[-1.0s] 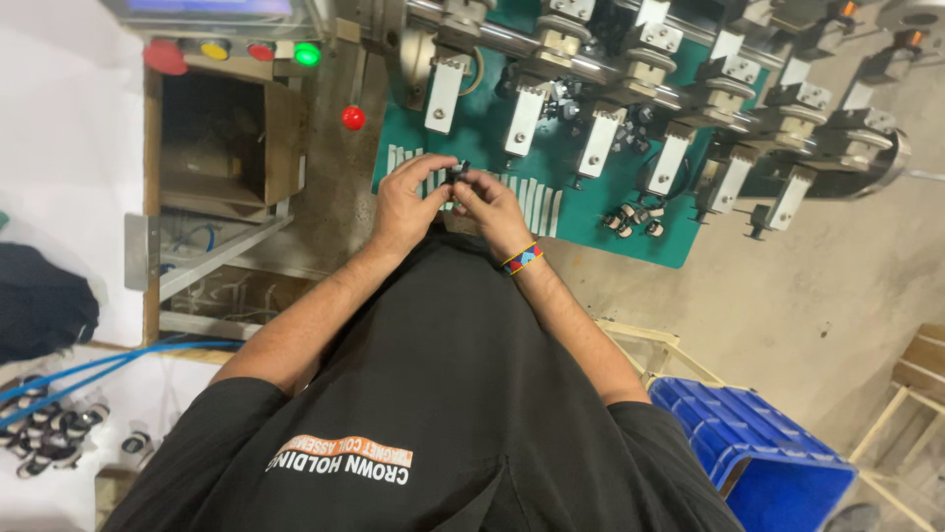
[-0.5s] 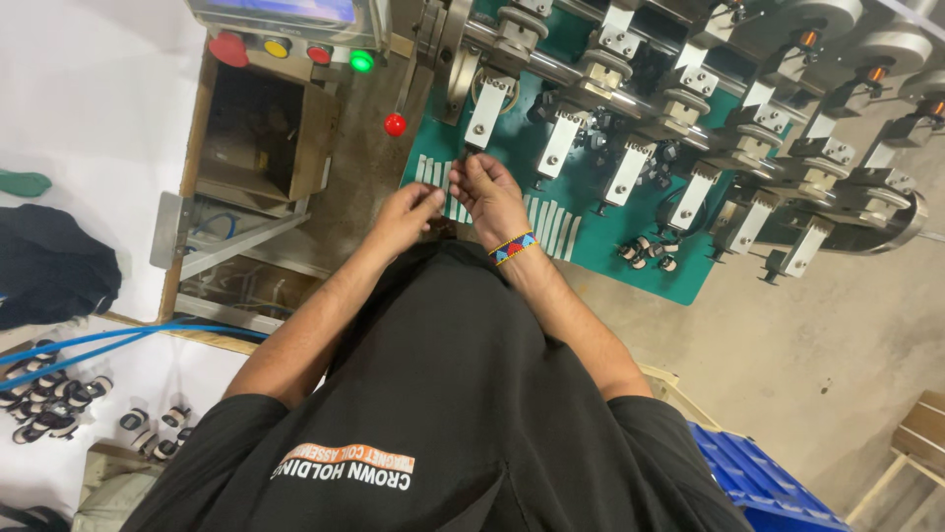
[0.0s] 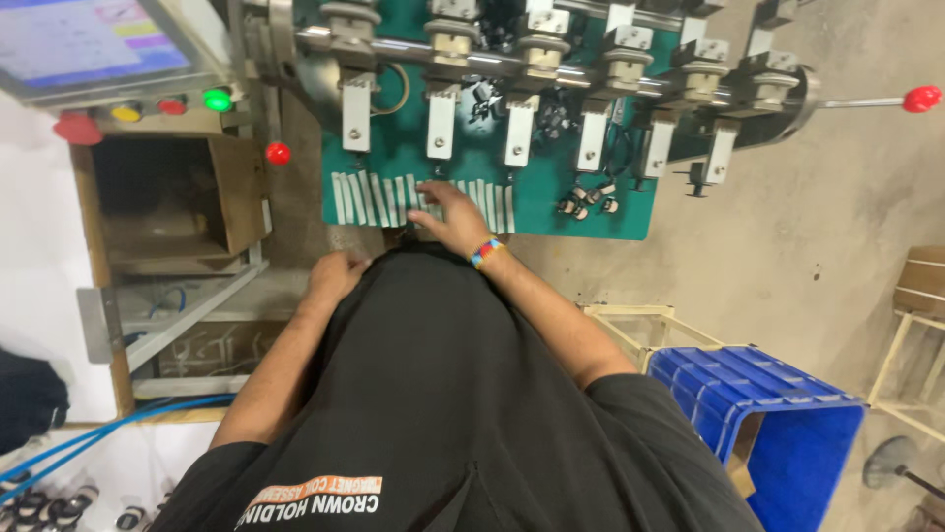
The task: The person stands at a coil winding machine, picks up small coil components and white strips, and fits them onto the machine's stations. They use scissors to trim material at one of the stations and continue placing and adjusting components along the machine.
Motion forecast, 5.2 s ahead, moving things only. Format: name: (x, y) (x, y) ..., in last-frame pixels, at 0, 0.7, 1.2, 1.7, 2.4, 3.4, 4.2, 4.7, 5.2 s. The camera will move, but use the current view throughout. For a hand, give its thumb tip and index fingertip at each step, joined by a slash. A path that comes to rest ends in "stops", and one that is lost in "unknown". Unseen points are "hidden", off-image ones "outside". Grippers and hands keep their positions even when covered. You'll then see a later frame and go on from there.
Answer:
bunch of taped black coils: (588, 201) (588, 201) (590, 193) (586, 194) (580, 188) (560, 173) (364, 285) (244, 454) (219, 495)
left hand: (372, 256)/(361, 257) (409, 248)/(397, 247) (422, 336)/(410, 339) (430, 304)/(421, 307) (434, 316)/(426, 322) (432, 332)/(423, 338) (391, 370)/(391, 371) (382, 413)/(380, 407) (372, 397)/(376, 388)
right hand: (415, 211)/(418, 186) (563, 218)/(555, 197) (558, 212)/(559, 182) (562, 211)/(561, 182) (561, 203)/(556, 180) (545, 181)/(541, 164) (365, 291)/(355, 279) (259, 455)/(231, 458) (264, 419)/(219, 424)

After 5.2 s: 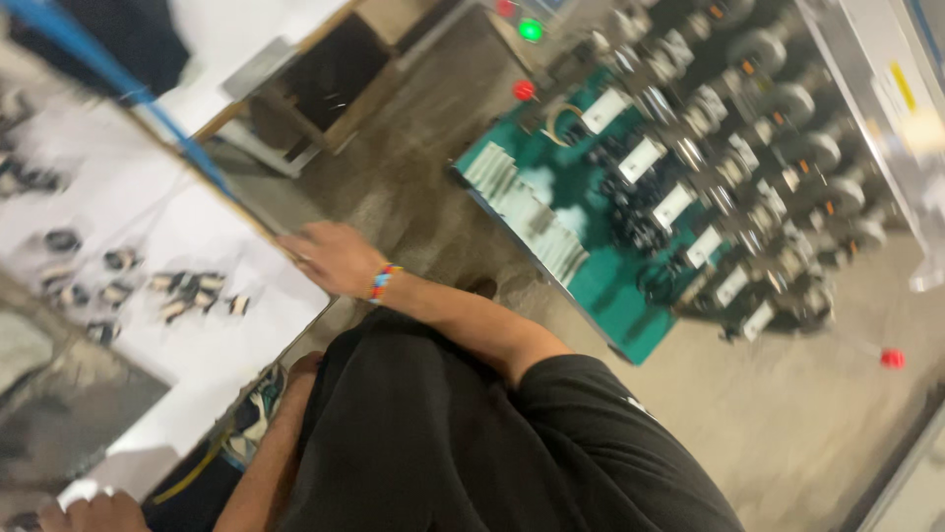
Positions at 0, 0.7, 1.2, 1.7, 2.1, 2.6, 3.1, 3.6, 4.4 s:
roll of cream tape: (565, 124) (565, 124) (565, 124) (542, 175) (577, 320) (545, 350) (541, 338) (533, 328) (525, 334)
left hand: (336, 344)/(340, 341) (440, 270)/(430, 265) (576, 179)/(580, 150) (524, 194)/(532, 187) (573, 317)/(593, 304) (552, 337)/(549, 324) (577, 298)/(588, 287) (573, 304)/(591, 282) (571, 292)/(576, 284)
right hand: (297, 267)/(271, 235) (499, 402)/(497, 401) (531, 384)/(525, 382) (549, 352)/(548, 348) (567, 328)/(570, 325) (553, 360)/(546, 360) (562, 327)/(541, 331) (543, 321)/(532, 327) (551, 315)/(530, 319)

